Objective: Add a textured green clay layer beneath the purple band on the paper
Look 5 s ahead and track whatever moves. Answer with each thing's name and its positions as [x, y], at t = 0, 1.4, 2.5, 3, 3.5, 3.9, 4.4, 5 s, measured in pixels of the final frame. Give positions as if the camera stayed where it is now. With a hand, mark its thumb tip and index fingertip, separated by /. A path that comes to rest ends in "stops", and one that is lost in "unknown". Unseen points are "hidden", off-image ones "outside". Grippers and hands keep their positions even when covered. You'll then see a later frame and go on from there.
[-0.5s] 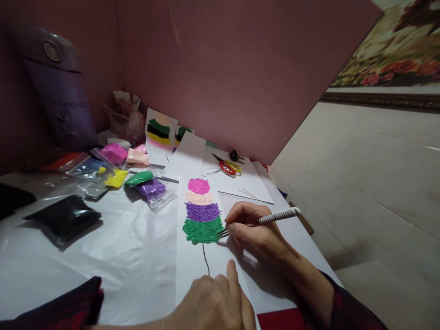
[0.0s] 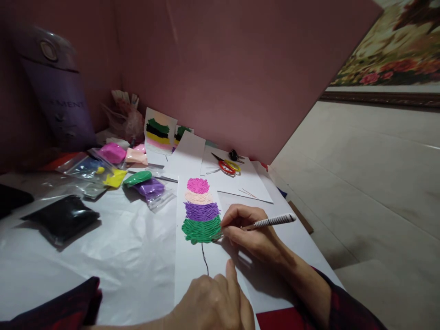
metal fork with striped white handle: [256, 225] [257, 229] [239, 211] [170, 206] [165, 214] [165, 216] [164, 214] [163, 210]
left hand: [232, 292]/[234, 286] [233, 295]/[236, 301] [223, 218]/[223, 231] [196, 218]/[188, 230] [188, 225]/[180, 235] [187, 224]/[178, 234] [188, 220]/[175, 229] [182, 216]/[172, 223]
right hand: [225, 229]/[225, 228] [221, 224]/[223, 223] [253, 232]/[239, 214] [228, 214]/[223, 229] [225, 218]/[223, 233] [217, 243]/[222, 258] stops

